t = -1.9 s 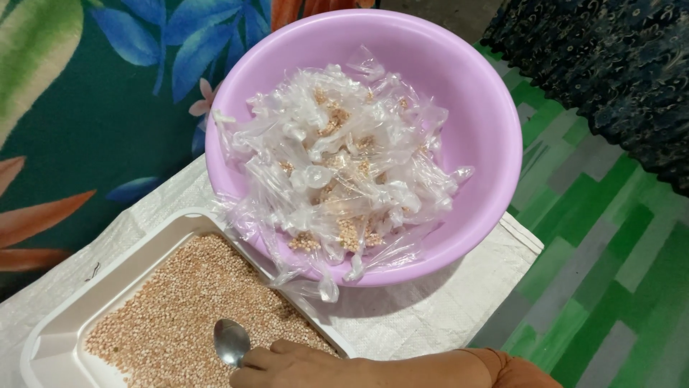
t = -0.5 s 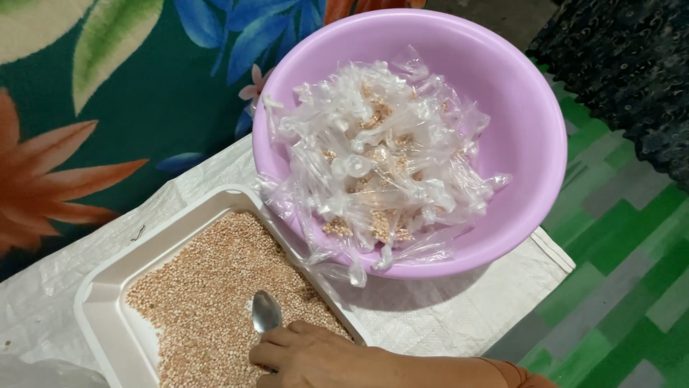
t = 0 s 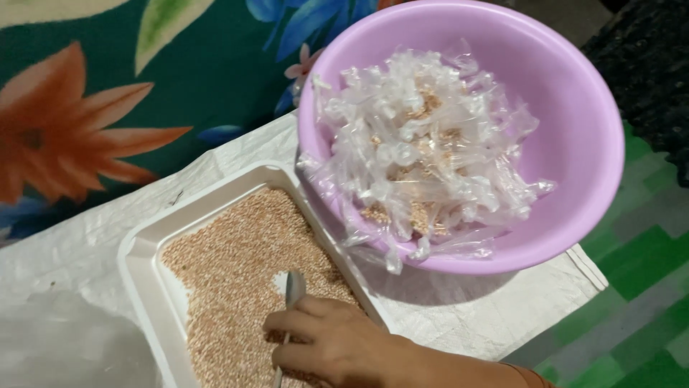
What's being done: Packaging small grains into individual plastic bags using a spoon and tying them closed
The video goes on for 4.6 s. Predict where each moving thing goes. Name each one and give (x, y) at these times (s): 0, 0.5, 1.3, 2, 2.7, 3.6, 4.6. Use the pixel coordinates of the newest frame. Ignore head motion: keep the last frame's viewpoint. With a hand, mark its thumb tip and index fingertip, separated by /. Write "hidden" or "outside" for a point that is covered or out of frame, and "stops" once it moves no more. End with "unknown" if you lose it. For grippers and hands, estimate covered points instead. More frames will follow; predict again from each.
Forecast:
metal spoon: (287, 323) (273, 341) (292, 332) (288, 327) (331, 297) (305, 287) (353, 255)
small clear plastic bag: hidden (165, 313) (194, 314) (223, 314) (219, 316) (238, 305) (239, 304)
right hand: (283, 373)/(279, 355) (269, 369)/(258, 349) (294, 366)/(276, 358) (287, 322)/(288, 324) (338, 292)/(320, 286) (325, 299)/(313, 279) (372, 268)/(372, 248)

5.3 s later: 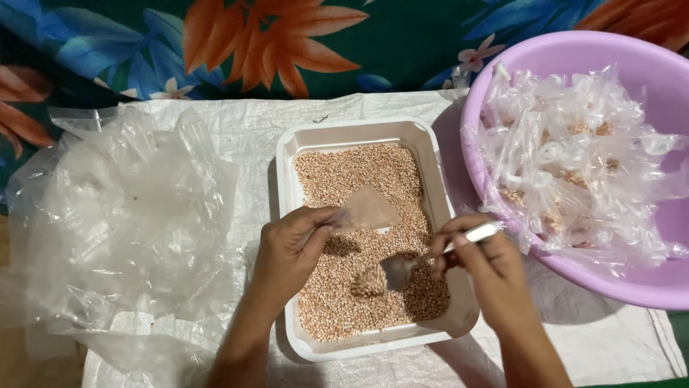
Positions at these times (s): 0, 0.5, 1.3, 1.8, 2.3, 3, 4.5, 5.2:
metal spoon: (436, 253) (471, 216) (392, 227) stops
small clear plastic bag: (364, 211) (364, 211) (372, 229) (370, 244) (486, 186) (427, 263) (383, 272) (382, 280)
left hand: (329, 227)/(339, 210) (329, 228)/(339, 210) (345, 242)/(350, 226) (384, 273)/(385, 200) (407, 251)/(419, 262) (428, 262)/(448, 242) (358, 272)/(350, 293) (399, 285)/(376, 280)
right hand: (457, 239)/(443, 236) (516, 222)/(507, 209) (403, 222)/(396, 214) (395, 221)/(398, 214) (645, 104)/(622, 111) (439, 258)/(442, 254) (417, 274)/(417, 281) (413, 247)/(413, 249)

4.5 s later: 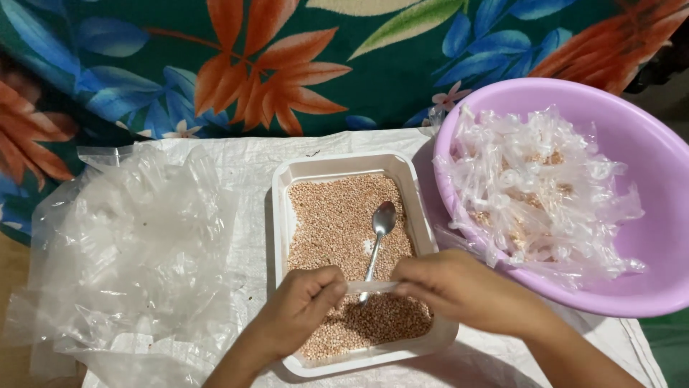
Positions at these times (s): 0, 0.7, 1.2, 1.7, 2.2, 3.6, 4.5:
metal spoon: (377, 246) (377, 246) (377, 246) (377, 246) (377, 246) (373, 243) (417, 253)
small clear plastic bag: (368, 288) (366, 293) (372, 245) (369, 265) (365, 277) hidden hidden
small clear plastic bag: hidden hidden hidden hidden hidden (179, 226) (338, 254)
left hand: (346, 288)/(339, 309) (381, 297)/(360, 292) (363, 261)/(362, 258) (376, 295)/(376, 289) (371, 309)/(367, 278) (179, 239)/(164, 247) (323, 266)/(320, 238)
right hand: (399, 288)/(400, 296) (393, 263)/(393, 265) (362, 284)/(369, 268) (380, 274)/(382, 270) (377, 288)/(374, 281) (386, 296)/(364, 290) (429, 258)/(419, 252)

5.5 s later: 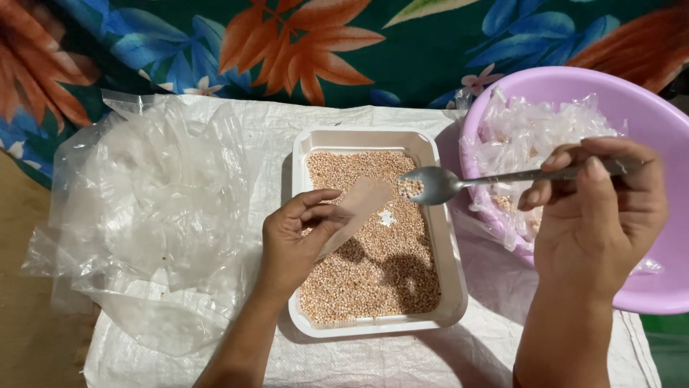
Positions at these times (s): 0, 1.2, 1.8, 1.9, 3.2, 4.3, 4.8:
metal spoon: (506, 179) (500, 192) (447, 230) (437, 243) (392, 220) stops
small clear plastic bag: (355, 210) (342, 204) (347, 213) (345, 213) (373, 227) (359, 213) (428, 225)
left hand: (343, 222)/(338, 195) (325, 221)/(323, 191) (333, 227)/(327, 195) (332, 226)/(326, 193) (354, 231)/(354, 199) (389, 224)/(400, 218) (398, 262)/(401, 270)
right hand: (586, 160)/(588, 149) (568, 182)/(566, 174) (457, 242)/(439, 230) (445, 240)/(428, 235) (402, 247)/(400, 219) (382, 204)/(382, 196) (543, 140)/(533, 148)

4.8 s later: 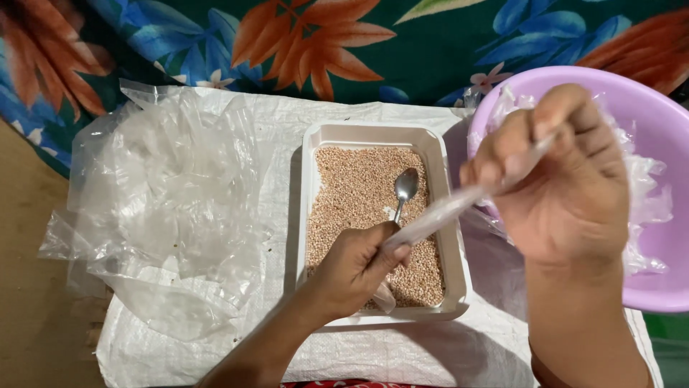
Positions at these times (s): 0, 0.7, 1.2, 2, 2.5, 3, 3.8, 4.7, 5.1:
small clear plastic bag: (436, 216) (411, 211) (381, 228) (381, 259) (360, 211) (362, 248) (384, 215) (375, 242) hidden
left hand: (404, 254)/(406, 262) (374, 249)/(381, 267) (335, 239)/(338, 253) (386, 258)/(376, 227) (367, 223)/(366, 221) (372, 247)/(371, 242) (369, 228)/(371, 223) (361, 249)/(368, 258) (253, 249)/(250, 235)
right hand: (550, 131)/(541, 139) (434, 215)/(413, 195) (442, 230)/(439, 239) (410, 221)/(406, 217) (360, 264)/(365, 267) (380, 248)/(365, 232) (372, 251)/(369, 239) (379, 277)/(373, 269) outside/(640, 201)

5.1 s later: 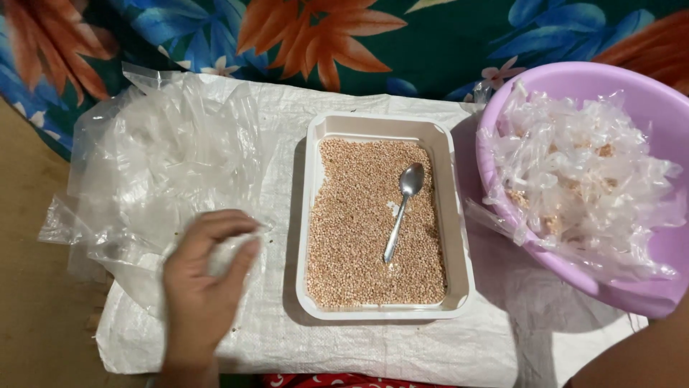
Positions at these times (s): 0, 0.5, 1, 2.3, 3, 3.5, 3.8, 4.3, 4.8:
metal spoon: (403, 208) (403, 208) (403, 208) (402, 212) (386, 225) (400, 211) (403, 209) (424, 194) (477, 197)
small clear plastic bag: hidden hidden (240, 146) (267, 229) (348, 202) (337, 213) (353, 207) (355, 208) (361, 211)
left hand: (257, 241)/(254, 227) (268, 193)/(243, 173) (225, 188)/(210, 152) (284, 225)/(283, 212) (334, 227)/(333, 223) (318, 236)/(316, 214) (339, 231)/(333, 218) (335, 224)/(337, 223) (339, 230)/(337, 221)
right hand: outside/(657, 206) (392, 286)/(388, 271) (387, 284)/(384, 272) (406, 236)/(394, 231) (412, 220)/(399, 213) (391, 235)/(385, 232) (406, 240)/(384, 236) (446, 179)/(438, 174) (517, 175)/(515, 164)

